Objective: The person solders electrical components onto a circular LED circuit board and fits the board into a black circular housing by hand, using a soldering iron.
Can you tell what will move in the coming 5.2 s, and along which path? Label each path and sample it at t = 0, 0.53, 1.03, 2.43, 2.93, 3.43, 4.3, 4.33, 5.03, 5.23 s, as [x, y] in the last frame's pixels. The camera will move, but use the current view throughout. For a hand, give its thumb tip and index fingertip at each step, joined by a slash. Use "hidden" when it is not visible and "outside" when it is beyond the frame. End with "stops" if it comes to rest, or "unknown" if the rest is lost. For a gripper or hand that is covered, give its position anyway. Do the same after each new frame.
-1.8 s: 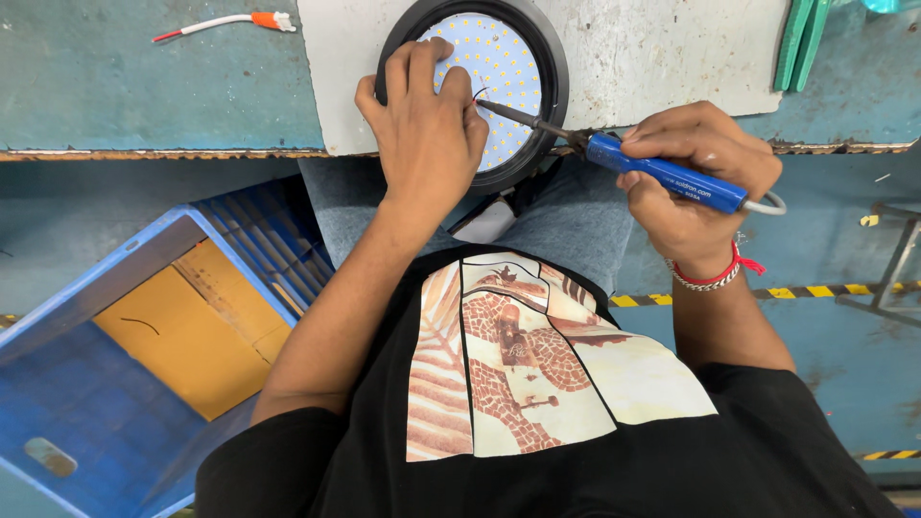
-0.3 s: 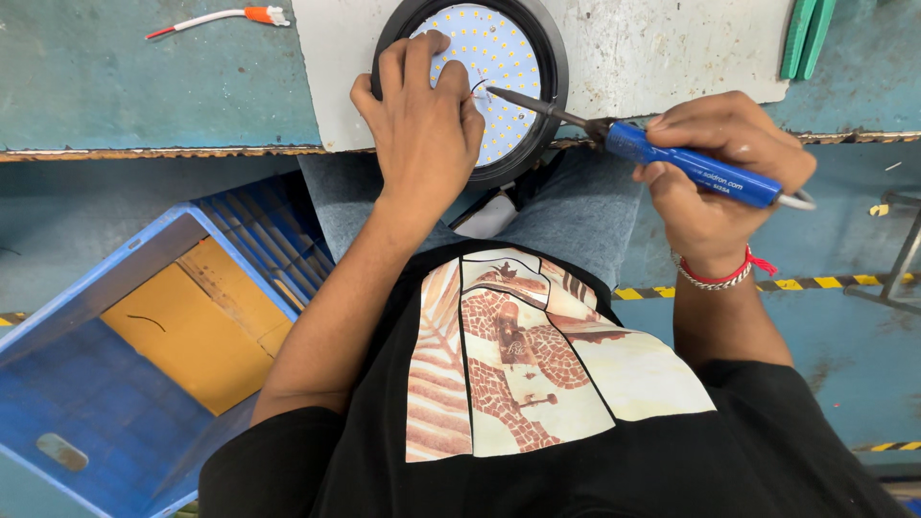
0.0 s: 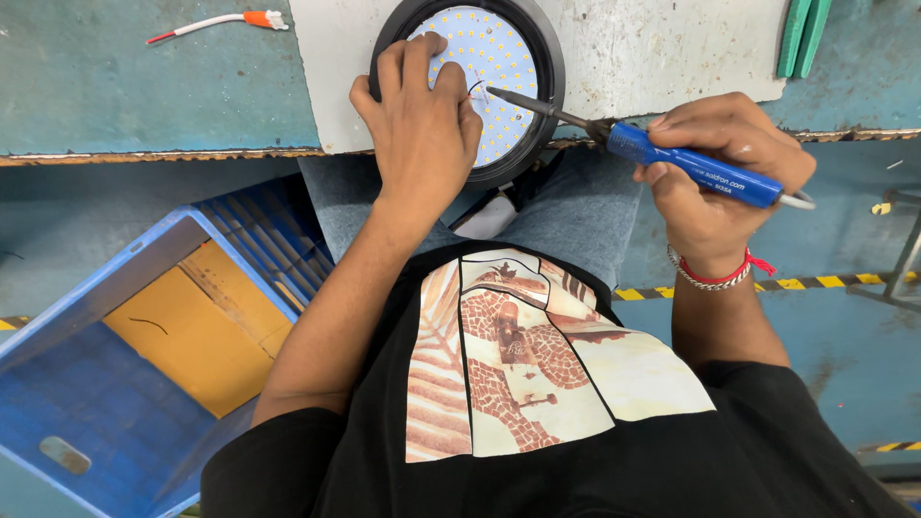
blue soldering iron: [635, 144] [674, 142] [726, 141] [802, 137] [767, 41] [807, 113] [724, 133] [722, 134] [635, 149] [620, 153]
round LED board in black housing: [468, 85] [470, 88] [471, 97] [449, 101] [489, 68] [478, 81] [452, 82] [452, 83] stops
left hand: [463, 109]/[457, 101] [426, 114]/[390, 75] [414, 135]/[385, 86] [448, 102]/outside [456, 88]/[466, 77] [466, 111]/[470, 106] [446, 102]/[438, 99] [446, 102]/[438, 99] [443, 100]/[430, 100] [441, 101]/[430, 98]
right hand: [656, 150]/[663, 128] [689, 150]/[702, 129] [764, 164]/[794, 137] [853, 178]/[853, 137] [834, 190]/[823, 173] [831, 182]/[822, 161] [762, 161]/[786, 131] [758, 162]/[784, 132] [665, 165]/[672, 143] [643, 163]/[653, 146]

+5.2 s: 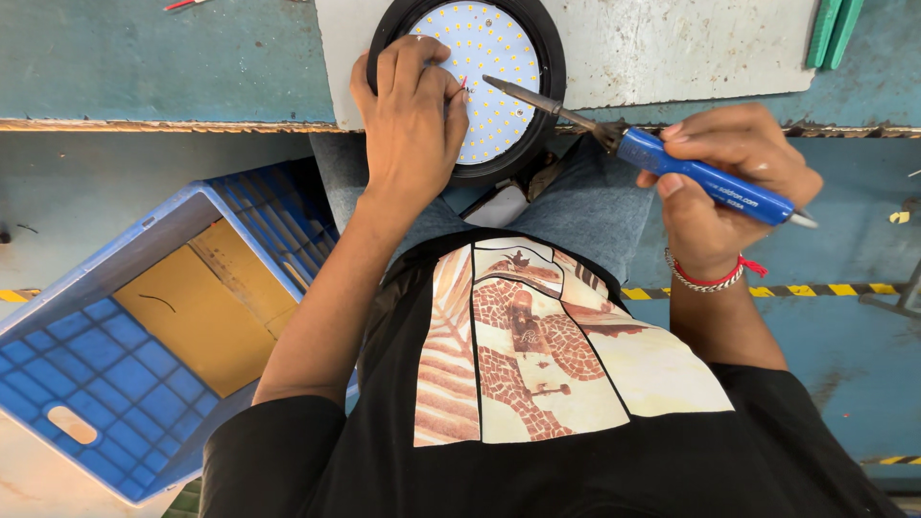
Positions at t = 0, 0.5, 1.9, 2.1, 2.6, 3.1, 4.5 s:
blue soldering iron: [642, 148] [621, 149] [587, 151] [582, 153] [613, 148] [663, 138] [742, 129]
round LED board in black housing: [466, 82] [467, 83] [461, 85] [461, 85] [462, 87] [466, 79] outside
left hand: [462, 99]/[452, 97] [463, 98]/[453, 95] [461, 101]/[448, 104] [462, 101]/[449, 104] [461, 101]/[449, 103] [464, 103]/[456, 96] outside
right hand: [666, 158]/[676, 141] [644, 155]/[648, 139] [608, 171]/[609, 147] [598, 173]/[601, 150] [631, 158]/[639, 137] [683, 158]/[698, 131] [784, 172]/[793, 140]

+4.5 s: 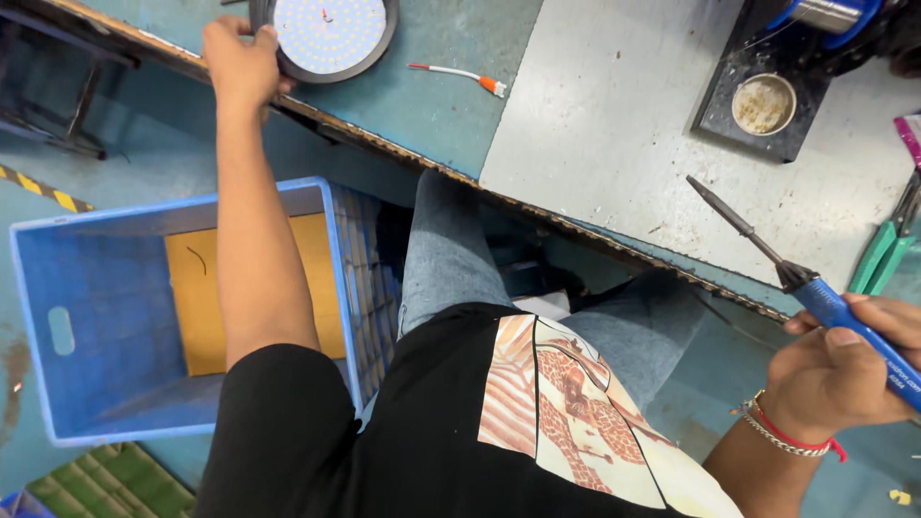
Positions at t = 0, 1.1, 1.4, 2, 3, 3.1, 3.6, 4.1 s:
blue soldering iron: [816, 295] [836, 307] [859, 311] [830, 305] [822, 303] [823, 303] [820, 299] [812, 296]
round LED board in black housing: [327, 20] [326, 50] stops
round LED board in black housing: hidden hidden [593, 134] [601, 175] [592, 184] stops
left hand: [262, 16]/[240, 14] outside [534, 200]/[559, 182] [554, 209]/[572, 191] [582, 189]/[587, 185] [583, 190]/[588, 186] [590, 176]/[600, 176] [591, 178]/[599, 180]
right hand: [848, 338]/[856, 315] [867, 355]/[877, 336] [894, 358]/[897, 334] [867, 343]/[877, 321] [861, 342]/[869, 318] [861, 342]/[869, 317] [855, 337]/[864, 312] [851, 335]/[859, 309]

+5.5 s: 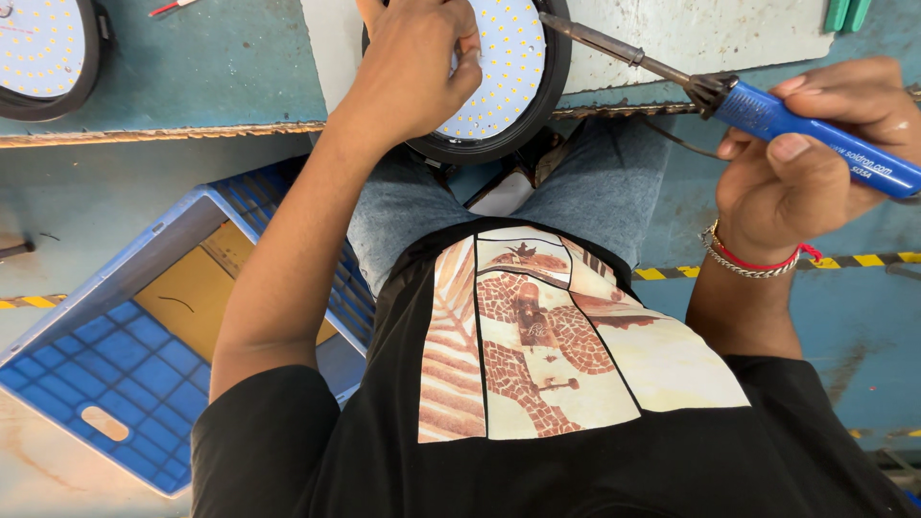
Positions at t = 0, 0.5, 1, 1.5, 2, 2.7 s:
blue soldering iron: [745, 108] [747, 108] [742, 107] [739, 112] [727, 121] [665, 114]
right hand: [795, 127]/[810, 100] [802, 126]/[813, 99] [799, 126]/[808, 98] [789, 130]/[800, 103] [767, 131]/[775, 112] [682, 116]/[698, 96]

